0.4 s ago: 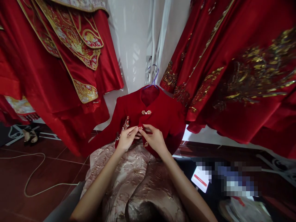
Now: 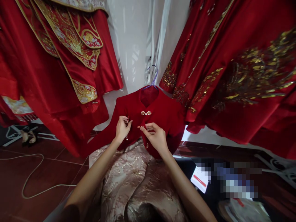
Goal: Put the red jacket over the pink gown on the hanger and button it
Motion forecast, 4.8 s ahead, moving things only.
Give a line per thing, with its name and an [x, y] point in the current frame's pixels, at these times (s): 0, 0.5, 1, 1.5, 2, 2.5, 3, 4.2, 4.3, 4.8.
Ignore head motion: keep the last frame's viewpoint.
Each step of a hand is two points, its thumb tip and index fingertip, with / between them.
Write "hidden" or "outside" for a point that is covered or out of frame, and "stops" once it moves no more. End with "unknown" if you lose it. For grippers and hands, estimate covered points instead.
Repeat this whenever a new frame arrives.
left hand: [131, 121]/[128, 119] [129, 120]/[129, 119] [130, 123]/[130, 120] [130, 123]/[130, 121] [131, 122]/[131, 121] [129, 125]/[129, 120] [131, 141]/[129, 135] [131, 142]/[129, 138] [130, 142]/[128, 138] [133, 142]/[132, 140]
right hand: [143, 129]/[144, 128] [134, 123]/[135, 121] [133, 121]/[135, 120] [133, 121]/[134, 120] [133, 120]/[135, 119] [135, 125]/[134, 124] [137, 141]/[139, 137] [135, 143]/[139, 140] [135, 142]/[139, 139] [136, 142]/[132, 136]

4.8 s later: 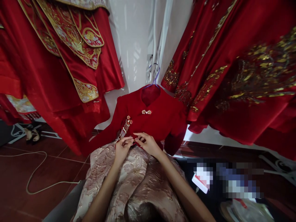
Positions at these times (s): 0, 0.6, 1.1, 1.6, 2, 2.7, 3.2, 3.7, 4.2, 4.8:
left hand: [133, 141]/[133, 139] [134, 143]/[134, 139] [134, 143]/[133, 140] [133, 141]/[131, 139] [135, 143]/[133, 141] [132, 121]/[134, 121] [133, 122]/[134, 120] [148, 114]/[150, 111] [150, 115]/[150, 114] [139, 106]/[142, 101]
right hand: [137, 141]/[133, 135] [137, 140]/[133, 134] [138, 140]/[134, 135] [142, 136]/[140, 134] [136, 141]/[136, 138] [142, 145]/[140, 141] [142, 145]/[140, 141] [147, 149]/[144, 146] [150, 151]/[147, 148] [141, 102]/[150, 100]

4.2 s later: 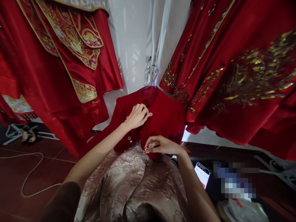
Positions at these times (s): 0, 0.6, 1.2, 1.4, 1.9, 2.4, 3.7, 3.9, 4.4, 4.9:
red jacket with gold clasps: [149, 122] [146, 126] [148, 105] [149, 107] [111, 135] stops
pink brocade gown: [138, 182] [138, 182] [138, 182] [138, 182] [139, 167] [138, 166] [138, 171] stops
left hand: [149, 116]/[149, 114] [138, 107]/[141, 102] [117, 102]/[118, 96] [118, 105]/[117, 105] [124, 103]/[125, 101] [122, 99]/[120, 105] [151, 119]/[148, 123] [155, 119]/[152, 125] [114, 107]/[114, 109] [123, 97]/[123, 99]
right hand: [148, 151]/[146, 149] [140, 103]/[149, 101] [165, 104]/[175, 107] [171, 102]/[176, 110] [183, 105]/[181, 107] [186, 105]/[186, 105] [183, 105]/[182, 106] [175, 100]/[174, 101] [176, 98]/[177, 99] [175, 99]/[177, 100]

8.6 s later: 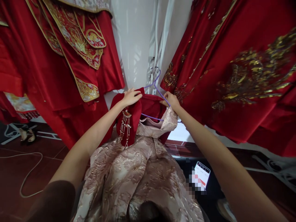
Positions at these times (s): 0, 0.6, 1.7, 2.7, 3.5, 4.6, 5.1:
red jacket with gold clasps: [136, 112] [140, 112] [145, 111] [153, 116] [152, 121] stops
left hand: [141, 95]/[141, 97] [139, 98]/[139, 98] [141, 101]/[139, 101] [148, 113]/[149, 115] [150, 121]/[148, 116] [151, 118]/[150, 118] [150, 118]/[150, 118]
right hand: [160, 102]/[164, 99] [186, 101]/[183, 98] [183, 106]/[180, 105] [155, 114]/[155, 112] [154, 118]/[156, 115] [154, 117]/[153, 112] [153, 117]/[152, 113]

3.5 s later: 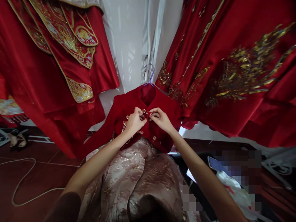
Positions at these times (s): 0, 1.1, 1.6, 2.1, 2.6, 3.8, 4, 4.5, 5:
left hand: [145, 119]/[143, 115] [146, 117]/[145, 117] [145, 116]/[146, 117] [141, 114]/[146, 119] [142, 119]/[149, 125] [130, 122]/[128, 120] [129, 122]/[129, 120] [130, 123]/[129, 121] [130, 133]/[129, 129]
right hand: [150, 117]/[151, 113] [149, 115]/[148, 110] [148, 116]/[147, 112] [146, 128]/[150, 124] [158, 128]/[156, 130] [140, 124]/[139, 122] [135, 121]/[135, 119] [133, 120]/[133, 119] [141, 131]/[139, 131]

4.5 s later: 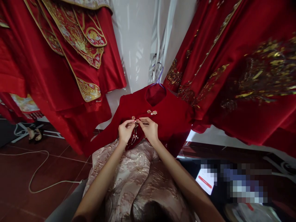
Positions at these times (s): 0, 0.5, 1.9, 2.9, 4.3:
left hand: [136, 124]/[135, 121] [136, 134]/[135, 130] [133, 139]/[128, 137] [137, 142]/[135, 138] [136, 143]/[134, 139]
right hand: [139, 121]/[139, 119] [148, 132]/[145, 132] [146, 141]/[147, 137] [140, 140]/[142, 141] [142, 139]/[142, 138]

